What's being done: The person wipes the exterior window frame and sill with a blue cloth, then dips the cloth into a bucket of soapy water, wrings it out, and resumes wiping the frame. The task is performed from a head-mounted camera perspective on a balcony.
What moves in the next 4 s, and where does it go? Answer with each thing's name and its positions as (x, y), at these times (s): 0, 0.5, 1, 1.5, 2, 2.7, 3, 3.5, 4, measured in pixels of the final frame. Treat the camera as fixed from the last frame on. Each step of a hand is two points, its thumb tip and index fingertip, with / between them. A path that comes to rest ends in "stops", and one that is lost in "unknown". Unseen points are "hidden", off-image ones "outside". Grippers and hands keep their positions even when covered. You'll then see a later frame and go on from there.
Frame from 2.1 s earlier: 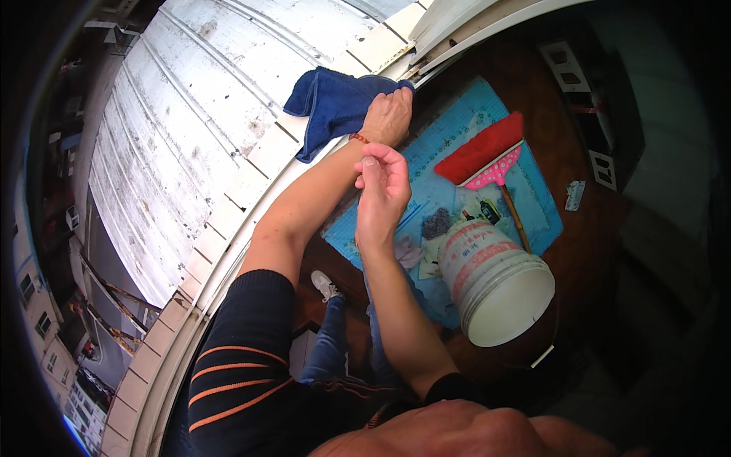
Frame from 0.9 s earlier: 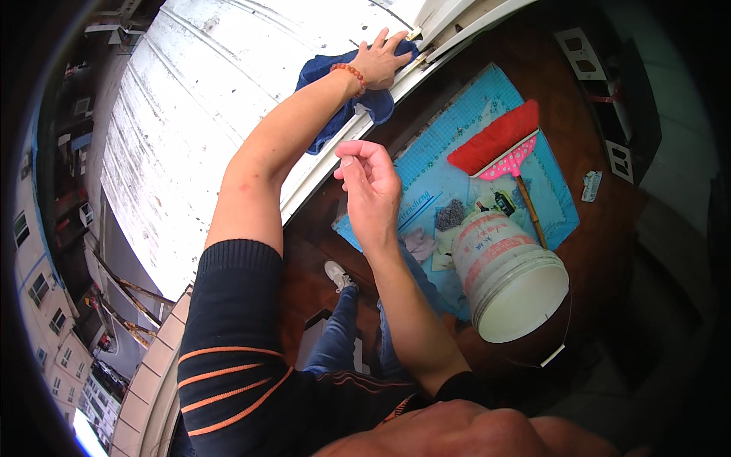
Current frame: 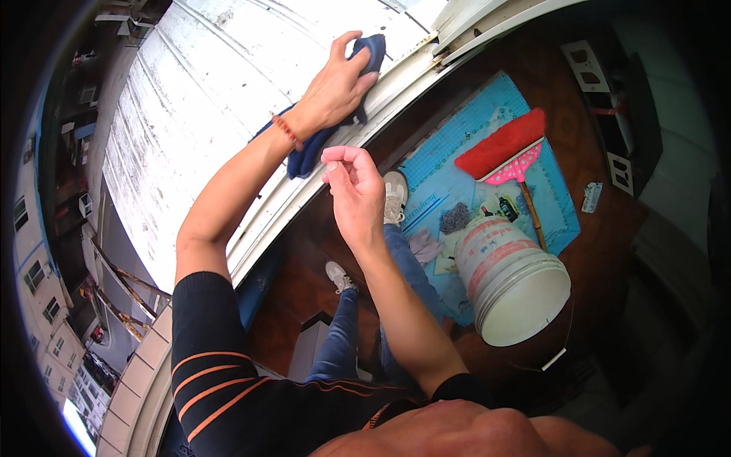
blue cloth: (337, 105) (334, 81) (292, 120) (242, 220) (340, 145) (389, 119) (381, 128) (332, 161) (371, 116)
left hand: (358, 79)/(365, 64) (428, 47)/(414, 39) (323, 137)/(310, 134) (238, 215)/(241, 207) (453, 154)/(448, 112) (447, 89)/(434, 78) (439, 97)/(429, 79) (387, 125)/(382, 117) (463, 91)/(446, 70)
right hand: (331, 162)/(328, 156) (366, 149)/(363, 142) (337, 182)/(335, 174) (374, 191)/(375, 179) (384, 163)/(378, 149) (420, 123)/(411, 115) (412, 123)/(403, 115) (363, 154)/(362, 146) (427, 134)/(426, 129)

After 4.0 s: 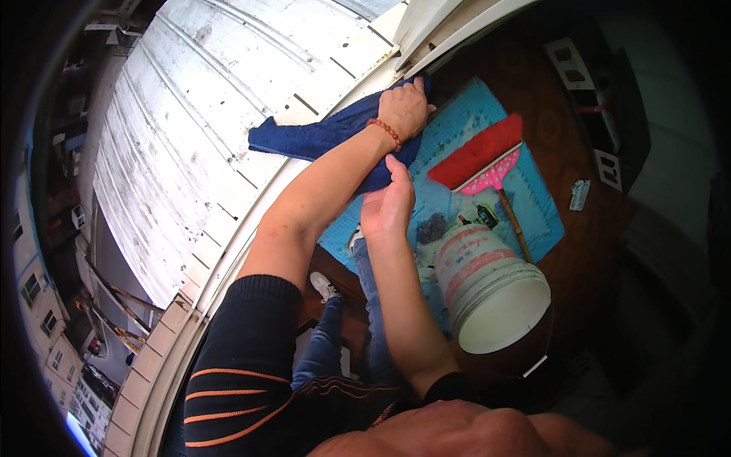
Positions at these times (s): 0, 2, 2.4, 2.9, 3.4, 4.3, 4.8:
blue cloth: (343, 135) (354, 82) (364, 96) outside (361, 69) (305, 155) (243, 243)
left hand: (435, 106)/(418, 84) (454, 41)/(451, 15) (434, 87)/(428, 62) unknown
right hand: (392, 156)/(394, 148) (389, 160)/(379, 150) (385, 166)/(385, 160) (390, 164)/(386, 144) (374, 174)/(362, 167) (369, 179)/(369, 167) (356, 194)/(358, 182)

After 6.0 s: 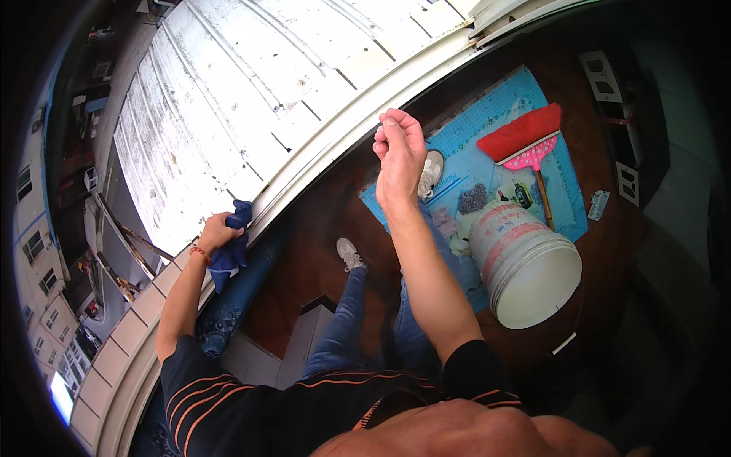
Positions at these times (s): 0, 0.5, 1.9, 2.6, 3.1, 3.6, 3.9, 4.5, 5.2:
blue cloth: (232, 242) (430, 86) (293, 211) (415, 70) (384, 87) (227, 225) (439, 84) (357, 117) (233, 253)
left hand: (241, 232)/(235, 218) (486, 88)/(485, 53) (286, 230)/(284, 201) (408, 64)/(410, 27) (379, 102)/(361, 75) (221, 245)/(214, 222) (423, 94)/(463, 82) (379, 141)/(397, 132) (224, 256)/(236, 236)
right hand: (388, 119)/(389, 112) (477, 117)/(479, 112) (398, 142)/(402, 133) (440, 113)/(452, 105) (420, 122)/(426, 110) (377, 150)/(385, 137) (428, 146)/(440, 135) (429, 143)/(439, 134) (379, 156)/(385, 144)

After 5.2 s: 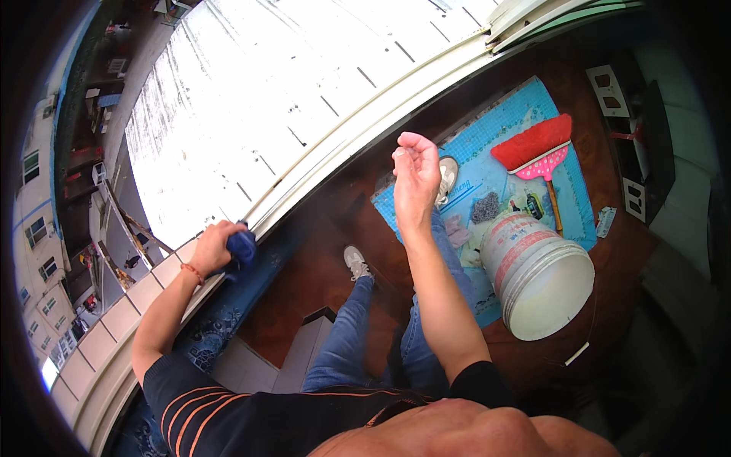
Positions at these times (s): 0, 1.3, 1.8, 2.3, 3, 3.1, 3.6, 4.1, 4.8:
blue cloth: (240, 249) (321, 118) (215, 199) (340, 167) (296, 338) (282, 314) (251, 198) (224, 226) (319, 140)
left hand: (230, 252)/(244, 232) (296, 149)/(314, 128) (209, 200)/(216, 178) (330, 188)/(340, 166) (292, 337)/(274, 321) (288, 327)/(267, 306) (217, 226)/(212, 219) (256, 266)/(236, 258) (245, 237)/(241, 232)
right hand: (399, 149)/(404, 138) (357, 156)/(356, 153) (370, 144)/(369, 137) (375, 148)/(375, 140) (328, 193)/(328, 182) (315, 238)/(310, 209) (314, 180)/(331, 172) (213, 236)/(220, 227) (301, 137)/(318, 127)

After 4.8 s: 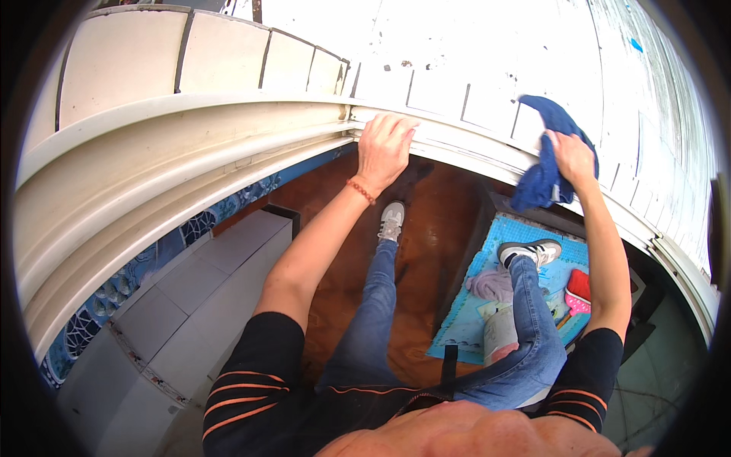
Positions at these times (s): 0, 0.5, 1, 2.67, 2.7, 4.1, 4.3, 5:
blue cloth: (552, 154) (434, 101) (443, 97) (394, 114) (402, 113) (573, 158) (564, 168) (479, 123)
left hand: (411, 131)/(416, 123) (427, 142)/(429, 123) (421, 143)/(423, 128) (333, 282)/(333, 272) (335, 281)/(335, 271) (328, 283)/(330, 277) (325, 290)/(327, 286) (310, 269)/(313, 264)
right hand: (549, 136)/(558, 144) (361, 79)/(361, 74) (395, 99)/(387, 96) (345, 135)/(355, 127) (346, 135)/(356, 128) (556, 182)/(563, 174) (506, 161)/(518, 153) (443, 172)/(439, 156)

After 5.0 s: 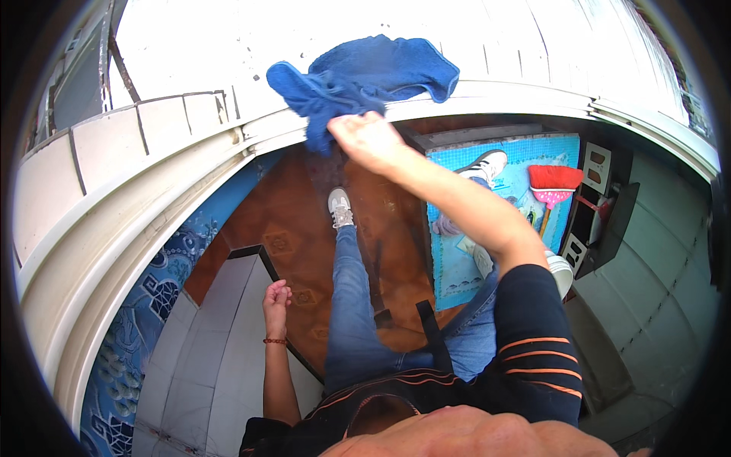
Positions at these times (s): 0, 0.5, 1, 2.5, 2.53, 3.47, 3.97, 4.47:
blue cloth: (360, 80) (571, 86) (293, 94) (295, 21) (325, 16) (590, 378) (526, 278) (513, 187)
white plastic bucket: (551, 272) (551, 272) (551, 272) (539, 287) (538, 288) (536, 299) (569, 328) (569, 328)
left hand: (284, 288)/(285, 281) (316, 273)/(318, 268) (315, 243)/(280, 214) outside outside (607, 378)/(619, 370) (528, 272)/(541, 274) (488, 222)/(486, 220)
right hand: (349, 140)/(337, 128) (581, 102)/(585, 95) (252, 74)/(241, 65) (517, 272)/(529, 275) (513, 272)/(524, 274) (500, 260)/(506, 256) (520, 292)/(521, 289) (540, 289)/(538, 283)

